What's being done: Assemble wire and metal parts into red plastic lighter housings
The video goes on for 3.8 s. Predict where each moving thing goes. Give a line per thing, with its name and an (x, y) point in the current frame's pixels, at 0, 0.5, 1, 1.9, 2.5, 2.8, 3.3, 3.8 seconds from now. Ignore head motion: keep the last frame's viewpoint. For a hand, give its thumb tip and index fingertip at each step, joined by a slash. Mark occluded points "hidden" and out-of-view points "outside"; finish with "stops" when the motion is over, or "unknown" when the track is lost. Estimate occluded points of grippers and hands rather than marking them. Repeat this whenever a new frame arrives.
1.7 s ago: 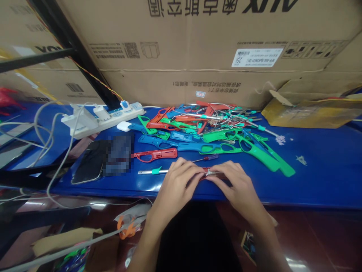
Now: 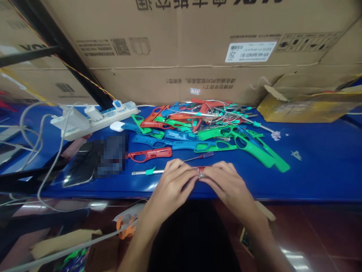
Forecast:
left hand: (197, 178)/(203, 177) (198, 177)/(202, 176) (196, 174)/(200, 170) (193, 181)/(195, 169) (194, 181)/(197, 171) (194, 182)/(195, 172) (193, 174)/(193, 171) (193, 169)/(192, 170)
right hand: (203, 179)/(199, 178) (205, 179)/(201, 177) (202, 176)/(202, 173) (211, 171)/(206, 169) (211, 171)/(204, 170) (212, 171)/(205, 169) (213, 174)/(208, 174) (213, 172)/(209, 173)

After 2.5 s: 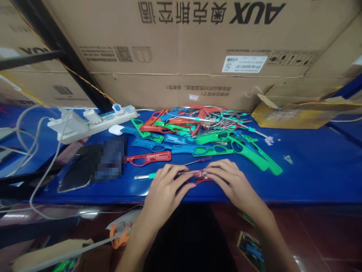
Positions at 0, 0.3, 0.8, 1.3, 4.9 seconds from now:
left hand: (193, 184)/(196, 174) (194, 185)/(195, 175) (192, 177)/(192, 175) (192, 172)/(191, 173) (182, 176)/(189, 170)
right hand: (210, 175)/(203, 174) (211, 175)/(203, 173) (212, 178)/(206, 178) (211, 176)/(207, 176) (231, 177)/(222, 166)

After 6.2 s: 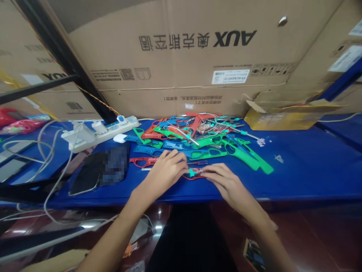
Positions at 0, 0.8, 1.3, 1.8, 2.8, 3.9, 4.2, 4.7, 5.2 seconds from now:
left hand: (189, 171)/(186, 171) (190, 170)/(187, 170) (187, 171)/(188, 171) (189, 170)/(189, 173) (191, 171)/(187, 173) (190, 171)/(190, 172) (189, 170)/(192, 171) (187, 175)/(191, 169) (190, 179)/(189, 172)

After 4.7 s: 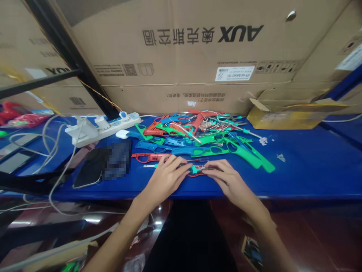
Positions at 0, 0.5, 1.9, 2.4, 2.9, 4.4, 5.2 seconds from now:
metal nozzle tube with green collar: (153, 165) (151, 170) (153, 167) (152, 168) (165, 170) (175, 171) (161, 169)
red lighter housing cover half: (156, 131) (156, 131) (156, 131) (156, 131) (156, 131) (161, 163) (204, 159)
left hand: (188, 171)/(192, 165) (191, 175)/(190, 168) (192, 176)/(191, 168) (192, 180)/(189, 171) (167, 159)/(170, 155) (157, 169)/(156, 170) (177, 171)/(179, 156)
right hand: (210, 175)/(201, 173) (210, 175)/(202, 174) (208, 175)/(199, 170) (207, 177)/(201, 171) (209, 179)/(206, 163) (192, 196)/(189, 176) (214, 168)/(212, 157)

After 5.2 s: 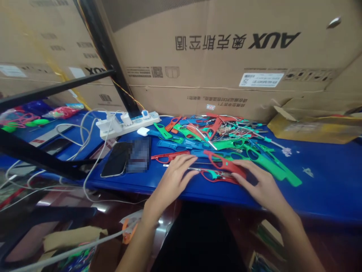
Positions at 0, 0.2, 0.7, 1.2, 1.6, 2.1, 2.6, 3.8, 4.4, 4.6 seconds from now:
red lighter housing base half: (221, 178) (218, 176) (221, 176) (223, 177) (226, 177) (226, 177) (226, 178) (214, 211) (202, 194) (205, 196)
metal nozzle tube with green collar: (182, 168) (181, 167) (177, 166) (176, 166) (179, 166) (179, 166) (178, 168) (208, 143) (223, 158) (227, 160)
red lighter housing cover half: (225, 163) (218, 170) (222, 173) (224, 174) (227, 174) (227, 174) (227, 175) (212, 211) (202, 191) (205, 192)
left hand: (198, 171)/(200, 157) (199, 174)/(201, 159) (197, 170)/(203, 165) (199, 171)/(204, 167) (202, 171)/(208, 167) (203, 172)/(207, 167) (205, 173)/(207, 168) (214, 175)/(223, 182) (212, 190)/(210, 203) (214, 191)/(214, 198)
right hand: (236, 173)/(233, 162) (230, 178)/(224, 167) (230, 180)/(224, 169) (229, 180)/(225, 172) (232, 181)/(228, 170) (232, 182)/(229, 172) (232, 182)/(229, 174) (224, 201)/(212, 209) (208, 175)/(205, 178) (212, 176)/(204, 181)

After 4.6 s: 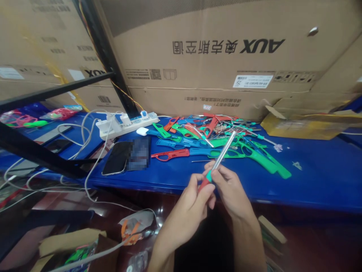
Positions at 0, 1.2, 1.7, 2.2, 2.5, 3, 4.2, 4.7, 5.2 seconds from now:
red lighter housing base half: (203, 187) (182, 180) (179, 176) (179, 176) (179, 175) (179, 175) (183, 157) (175, 161) (175, 162)
metal nozzle tube with green collar: (222, 154) (177, 137) (184, 133) (184, 133) (186, 132) (184, 132) (164, 118) (151, 129) (148, 131)
red lighter housing cover half: (203, 184) (180, 180) (178, 176) (177, 176) (178, 175) (178, 175) (184, 156) (176, 160) (176, 161)
small green lighter trigger: hidden hidden hidden hidden hidden hidden (180, 145) (170, 151) (168, 151)
left hand: (210, 183)/(211, 190) (178, 149)/(186, 158) (183, 149)/(189, 151) (183, 149)/(189, 151) (185, 149)/(189, 152) (186, 149)/(188, 153) (174, 135)/(179, 135) (162, 141)/(169, 143) (160, 143)/(167, 143)

